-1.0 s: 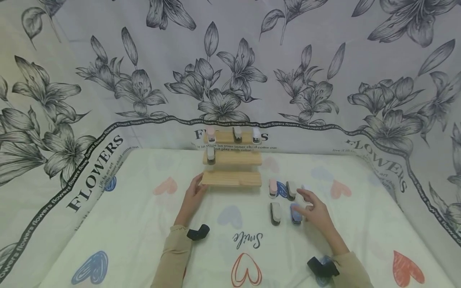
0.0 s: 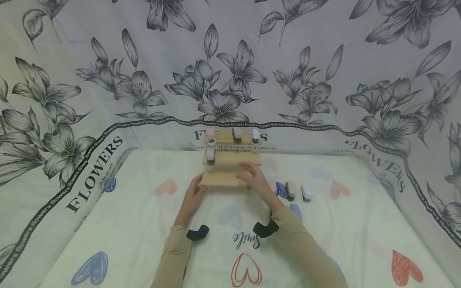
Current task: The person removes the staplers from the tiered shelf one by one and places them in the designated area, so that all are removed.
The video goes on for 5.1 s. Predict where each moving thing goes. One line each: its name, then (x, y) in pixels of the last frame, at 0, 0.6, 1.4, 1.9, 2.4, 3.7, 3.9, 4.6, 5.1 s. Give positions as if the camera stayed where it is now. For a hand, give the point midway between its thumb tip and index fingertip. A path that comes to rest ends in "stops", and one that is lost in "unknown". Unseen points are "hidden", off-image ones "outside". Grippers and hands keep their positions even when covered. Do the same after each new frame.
gray stapler: (210, 156) (210, 156) (211, 157) (208, 158) (208, 158) (225, 161) (229, 160) (251, 176) (273, 193)
right hand: (234, 168) (215, 154) (206, 152) (203, 153) (205, 156) (219, 157) (222, 156) (245, 173) (269, 193)

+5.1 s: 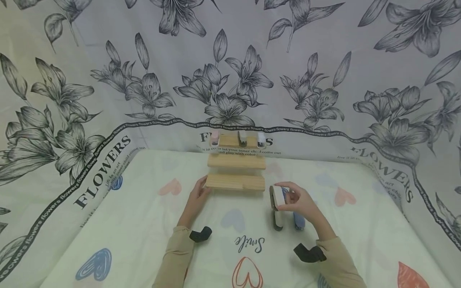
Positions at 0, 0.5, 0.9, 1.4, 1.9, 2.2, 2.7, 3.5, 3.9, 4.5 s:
gray stapler: (277, 197) (297, 206) (307, 212) (315, 216) (316, 220) stops
right hand: (273, 196) (292, 208) (301, 212) (309, 215) (312, 218) (312, 218) (313, 218) (301, 172) (282, 145) (262, 134)

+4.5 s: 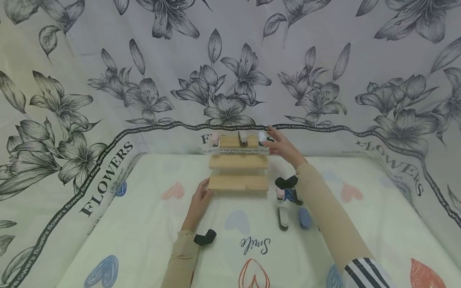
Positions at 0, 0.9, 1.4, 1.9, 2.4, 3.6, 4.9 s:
white stapler: (262, 138) (262, 141) (262, 142) (262, 146) (268, 154) (280, 182) (283, 235)
right hand: (262, 134) (259, 136) (257, 138) (258, 142) (264, 150) (276, 180) (279, 234)

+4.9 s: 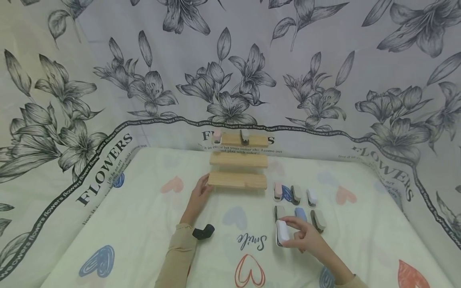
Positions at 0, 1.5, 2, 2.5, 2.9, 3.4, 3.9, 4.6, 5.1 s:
white stapler: (282, 232) (284, 249) stops
right hand: (278, 231) (279, 249) (278, 247) (279, 249) (282, 224) (258, 168) (246, 134) (240, 134) (241, 137)

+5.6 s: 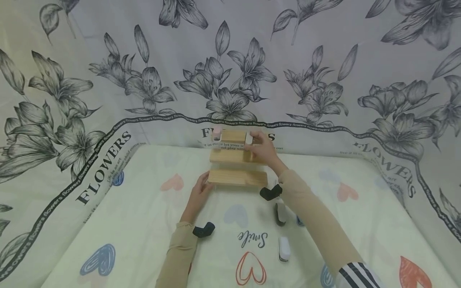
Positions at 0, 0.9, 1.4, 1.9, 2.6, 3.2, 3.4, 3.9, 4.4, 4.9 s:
gray stapler: (249, 142) (285, 186) (304, 227) (309, 248) stops
right hand: (242, 140) (284, 184) (301, 224) (305, 246) (304, 250) (308, 235) (303, 222) (266, 181) (237, 143) (225, 133)

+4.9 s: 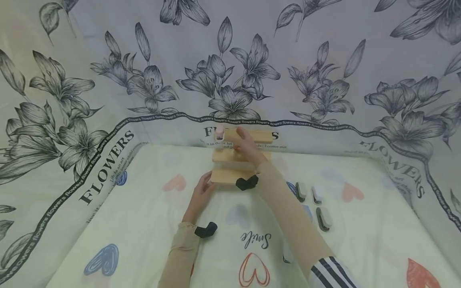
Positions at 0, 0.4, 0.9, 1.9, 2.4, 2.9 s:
pink stapler: (220, 132) (220, 131) (218, 133) (246, 149) (293, 187) (324, 216)
right hand: (228, 132) (218, 127) (212, 128) (238, 150) (286, 187) (316, 214)

